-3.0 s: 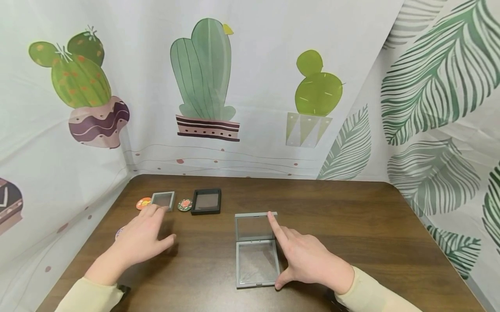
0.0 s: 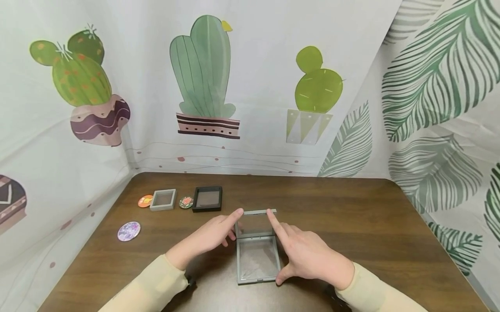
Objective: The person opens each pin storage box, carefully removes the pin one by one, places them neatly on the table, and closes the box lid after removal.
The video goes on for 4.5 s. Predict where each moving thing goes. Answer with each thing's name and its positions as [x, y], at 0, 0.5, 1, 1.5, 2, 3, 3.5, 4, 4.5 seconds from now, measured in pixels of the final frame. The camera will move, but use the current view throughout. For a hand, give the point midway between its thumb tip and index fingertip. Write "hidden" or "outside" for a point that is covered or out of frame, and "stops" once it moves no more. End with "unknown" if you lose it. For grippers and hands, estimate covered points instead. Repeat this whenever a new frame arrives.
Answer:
left hand: [237, 221] [237, 219] [237, 223] [237, 228] [241, 236] [243, 251] [243, 256] stops

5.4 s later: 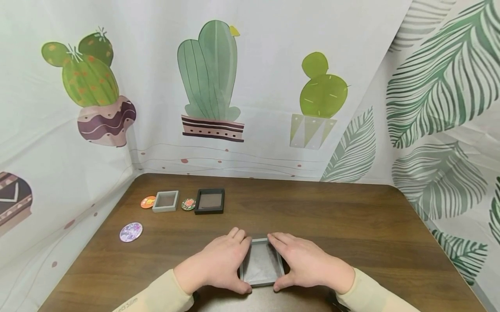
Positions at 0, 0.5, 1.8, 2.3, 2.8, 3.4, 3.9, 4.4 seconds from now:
large gray pin storage box: [261, 262] [260, 262] [249, 254] [218, 246] [189, 239] [172, 236] [162, 235] [159, 235]
left hand: [245, 261] [245, 260] [237, 252] [208, 243] [179, 237] [161, 234] [151, 233] [146, 234]
right hand: [265, 258] [264, 259] [258, 242] [247, 249] [241, 252] [230, 254] [221, 250] [210, 244]

